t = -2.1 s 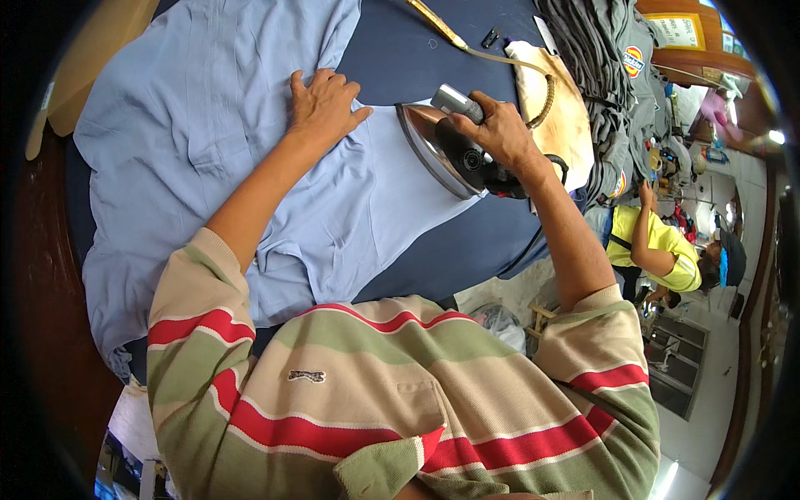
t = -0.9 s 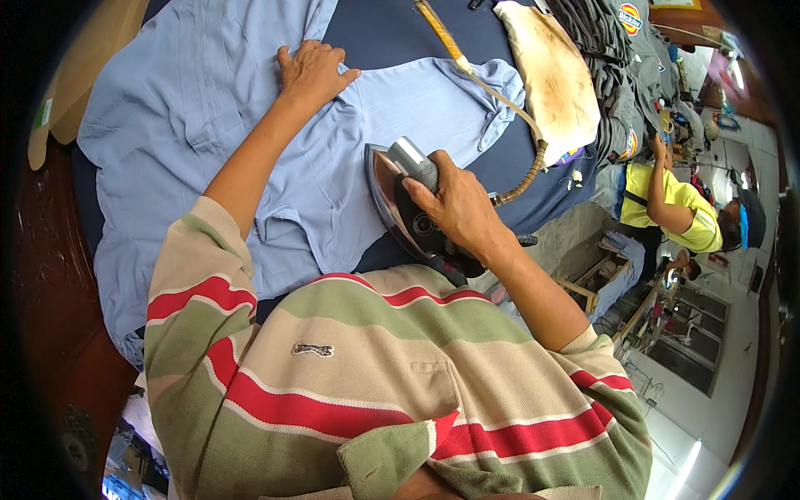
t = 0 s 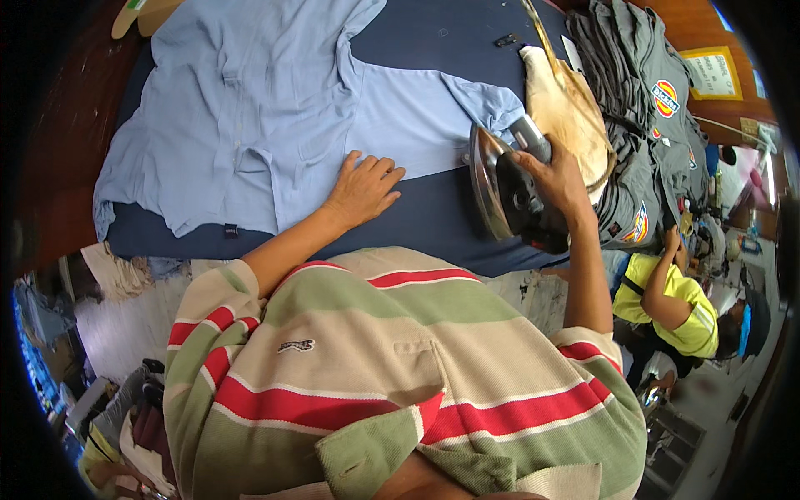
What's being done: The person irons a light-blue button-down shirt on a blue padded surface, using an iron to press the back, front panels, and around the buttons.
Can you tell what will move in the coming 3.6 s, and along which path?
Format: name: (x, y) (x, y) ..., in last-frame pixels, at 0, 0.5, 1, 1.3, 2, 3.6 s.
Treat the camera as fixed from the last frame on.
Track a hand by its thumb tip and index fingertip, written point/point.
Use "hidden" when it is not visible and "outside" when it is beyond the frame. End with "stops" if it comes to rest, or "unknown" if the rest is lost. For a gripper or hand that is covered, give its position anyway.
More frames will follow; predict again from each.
steam iron with grey handle: (515, 194) (444, 88) (450, 99) (446, 110) (450, 113) (565, 127)
left hand: (395, 196)/(403, 172) (434, 188)/(441, 162) (342, 200)/(343, 188) (353, 205)/(354, 188) (436, 197)/(441, 179) (312, 225)/(313, 216)
right hand: (517, 152)/(535, 141) (417, 49)/(436, 33) (427, 59)/(442, 45) (424, 64)/(439, 50) (427, 68)/(445, 53) (579, 69)/(596, 58)

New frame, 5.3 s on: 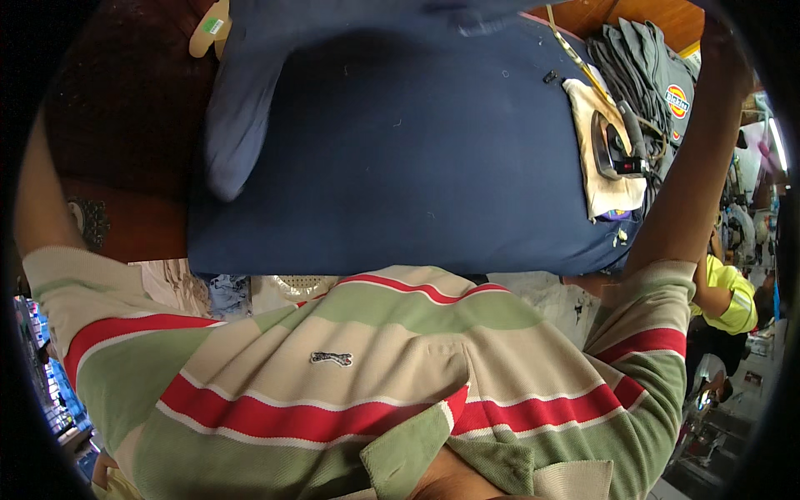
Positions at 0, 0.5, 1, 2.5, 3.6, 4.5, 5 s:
light-blue button-down shirt: hidden (404, 124) (410, 145) (414, 186) (396, 164) (407, 126) (412, 141)

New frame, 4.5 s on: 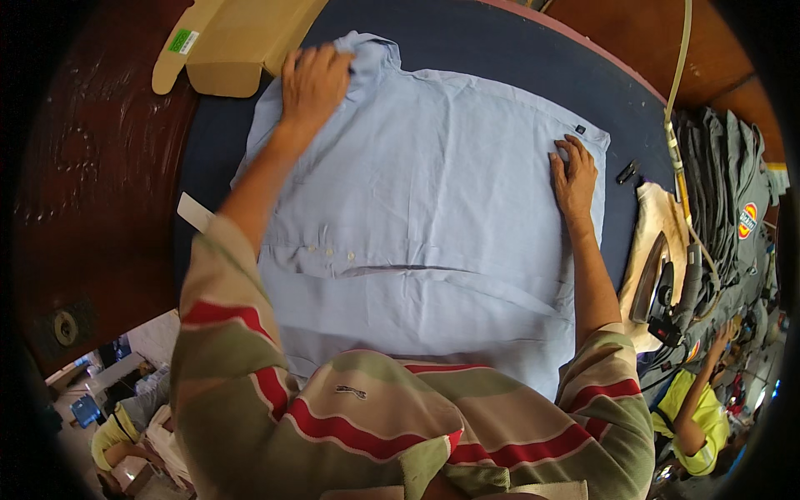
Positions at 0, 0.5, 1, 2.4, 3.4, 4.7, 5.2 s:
light-blue button-down shirt: (419, 225) (426, 228) (448, 228) (444, 246) (447, 230) (436, 221) (428, 227)
small black thread snips: (628, 171) (628, 171) (626, 165) (638, 152) stops
left hand: (350, 76)/(347, 54) (341, 70)/(346, 53) (382, 90)/(400, 66) (387, 51)/(383, 50) (411, 57)/(414, 45) (334, 65)/(330, 50) (268, 88)/(258, 91)
right hand: (553, 156)/(559, 145) (548, 155)/(556, 142) (623, 160)/(629, 155) (618, 124)/(610, 124) (588, 119)/(595, 99) (573, 121)/(579, 104) (576, 126)/(582, 104)

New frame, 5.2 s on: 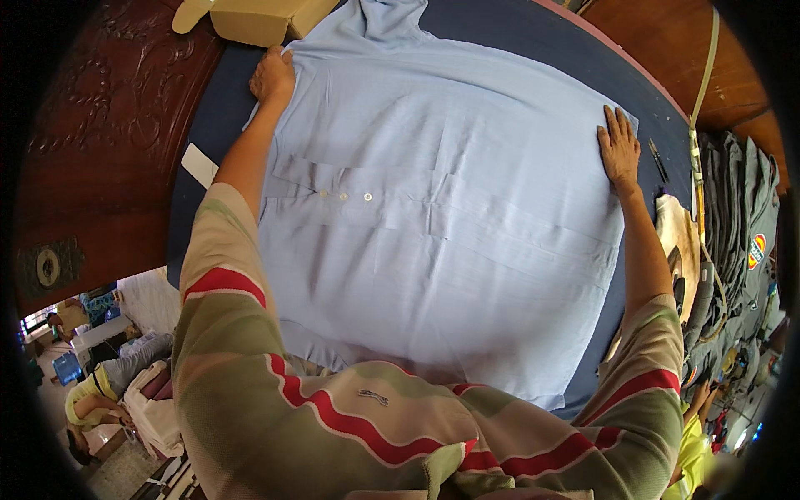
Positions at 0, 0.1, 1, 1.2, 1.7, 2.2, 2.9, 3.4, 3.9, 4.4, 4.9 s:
light-blue button-down shirt: (438, 212) (436, 214) (431, 210) (429, 208) (414, 232) (401, 254) (420, 237) (420, 237) (420, 237) (437, 237) (435, 234)
left hand: (293, 48)/(282, 51) (294, 46)/(282, 51) (237, 283)/(232, 281) (248, 286)/(242, 285) (218, 292)/(219, 291) (223, 273)/(215, 268) (294, 209)/(281, 196) (263, 158)/(261, 139) (430, 94)/(441, 69) (429, 84)/(415, 86) (432, 79)/(422, 74)

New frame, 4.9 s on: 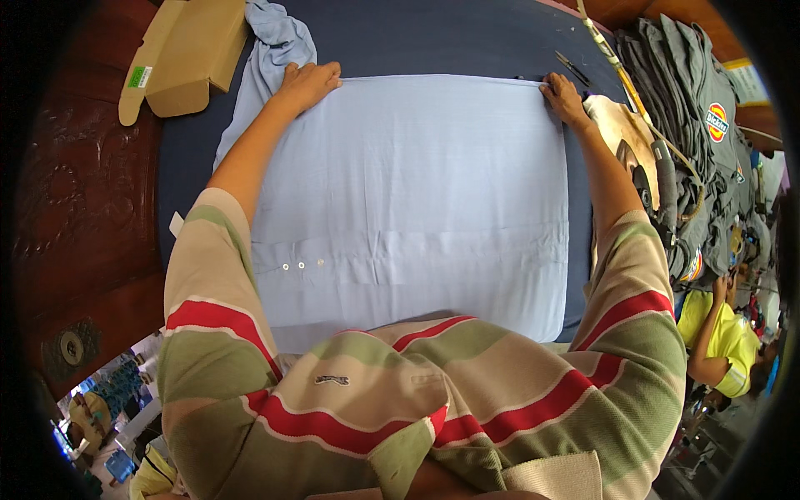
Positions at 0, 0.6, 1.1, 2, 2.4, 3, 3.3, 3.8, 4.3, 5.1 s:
steam iron with grey handle: (646, 181) (646, 181) (646, 181) (646, 181) (646, 181) (640, 193) (610, 171) (501, 110) (492, 115) (416, 92)
left hand: (338, 82)/(329, 81) (370, 77)/(359, 83) (335, 89)/(331, 82) (368, 104)/(361, 77) (370, 103)/(361, 74) (372, 102)/(362, 74) (375, 102)/(364, 73) (373, 91)/(369, 68) (424, 70)/(414, 72) (330, 81)/(318, 81)
right hand: (541, 87)/(545, 81) (538, 80)/(545, 78) (421, 78)/(433, 77) (480, 97)/(488, 71) (520, 112)/(534, 85) (652, 181)/(670, 179) (629, 166)/(638, 137) (500, 89)/(501, 61) (470, 91)/(492, 71) (379, 62)/(405, 46)

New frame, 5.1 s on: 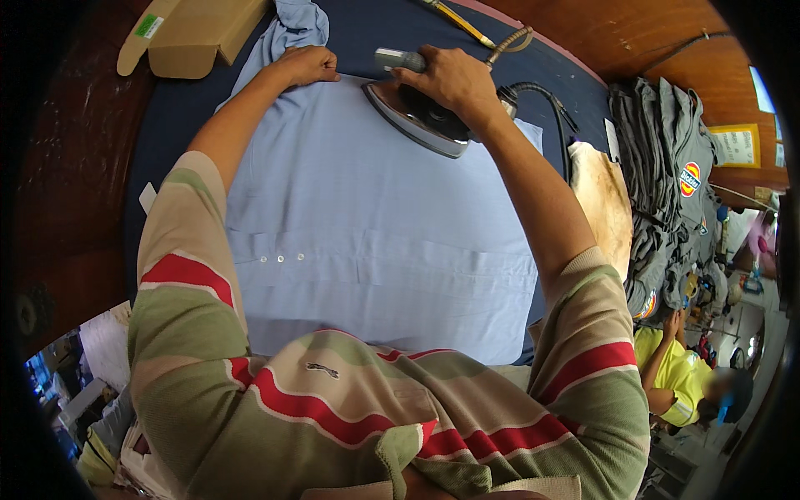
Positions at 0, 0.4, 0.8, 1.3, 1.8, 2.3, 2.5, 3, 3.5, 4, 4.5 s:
steam iron with grey handle: (425, 110) (391, 97) (394, 150) (401, 93) (416, 198) (542, 155) (545, 154) (507, 129) (514, 193) (527, 216) (526, 179)
left hand: (336, 80)/(323, 77) (325, 71)/(324, 69) (338, 80)/(333, 78) (329, 63)/(327, 59) (360, 102)/(355, 79) (359, 107)/(352, 78) (354, 107)/(351, 76) unknown
right hand: (397, 73)/(422, 63) (353, 59)/(385, 47) (363, 137)/(394, 115) (369, 50)/(400, 42) (392, 179)/(428, 163) (542, 116)/(560, 111) (547, 122)/(563, 111) (490, 95)/(511, 84) (507, 178)/(526, 160) (529, 200)/(548, 188) (536, 166)/(551, 142)

